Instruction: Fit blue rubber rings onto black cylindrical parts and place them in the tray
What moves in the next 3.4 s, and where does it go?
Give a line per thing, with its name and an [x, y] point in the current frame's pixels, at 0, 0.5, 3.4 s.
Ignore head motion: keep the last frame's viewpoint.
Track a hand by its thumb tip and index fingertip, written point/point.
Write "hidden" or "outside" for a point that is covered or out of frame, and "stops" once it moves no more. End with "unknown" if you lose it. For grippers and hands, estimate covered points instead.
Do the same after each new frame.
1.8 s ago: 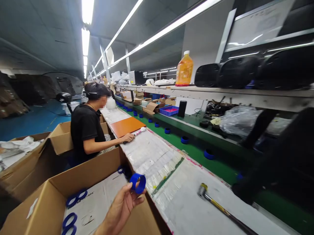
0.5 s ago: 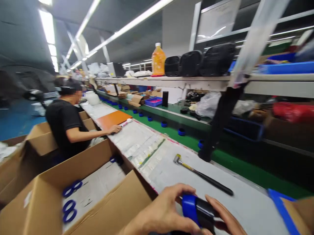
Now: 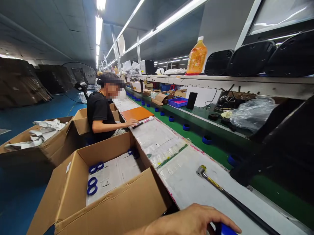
blue rubber ring: outside outside [260, 163]
black cylindrical part: outside outside [270, 159]

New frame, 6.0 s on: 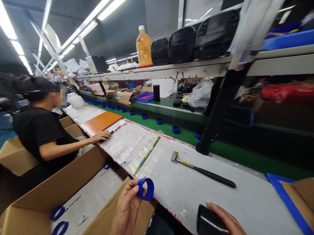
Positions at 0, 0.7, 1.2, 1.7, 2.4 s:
blue rubber ring: [145, 189] [200, 212] [212, 208] hidden hidden
black cylindrical part: hidden [216, 223] [222, 219] hidden hidden
left hand: [138, 185]/[138, 182] [199, 205]/[194, 191] [228, 228]/[205, 182] [211, 208]/[202, 177] [221, 203]/[222, 192]

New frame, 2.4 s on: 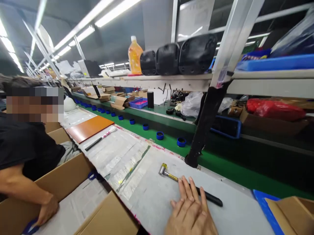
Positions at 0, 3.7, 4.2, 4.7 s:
blue rubber ring: hidden outside [62, 204] [159, 197]
left hand: [206, 223]/[208, 210] outside [60, 204]/[64, 198] [149, 195]/[150, 184]

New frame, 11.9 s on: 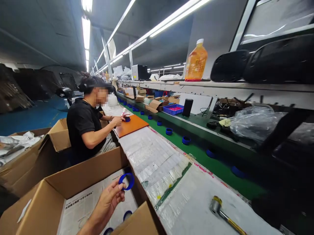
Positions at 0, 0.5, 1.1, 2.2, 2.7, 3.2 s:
blue rubber ring: [127, 181] outside outside hidden hidden hidden
left hand: [125, 183]/[126, 179] outside outside unknown

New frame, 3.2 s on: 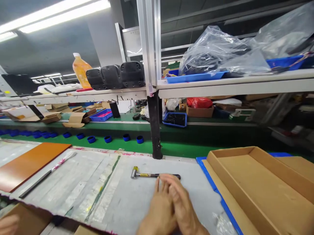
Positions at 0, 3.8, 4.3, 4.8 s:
black cylindrical part: hidden outside outside [171, 219]
right hand: [167, 188]/[159, 181] outside unknown

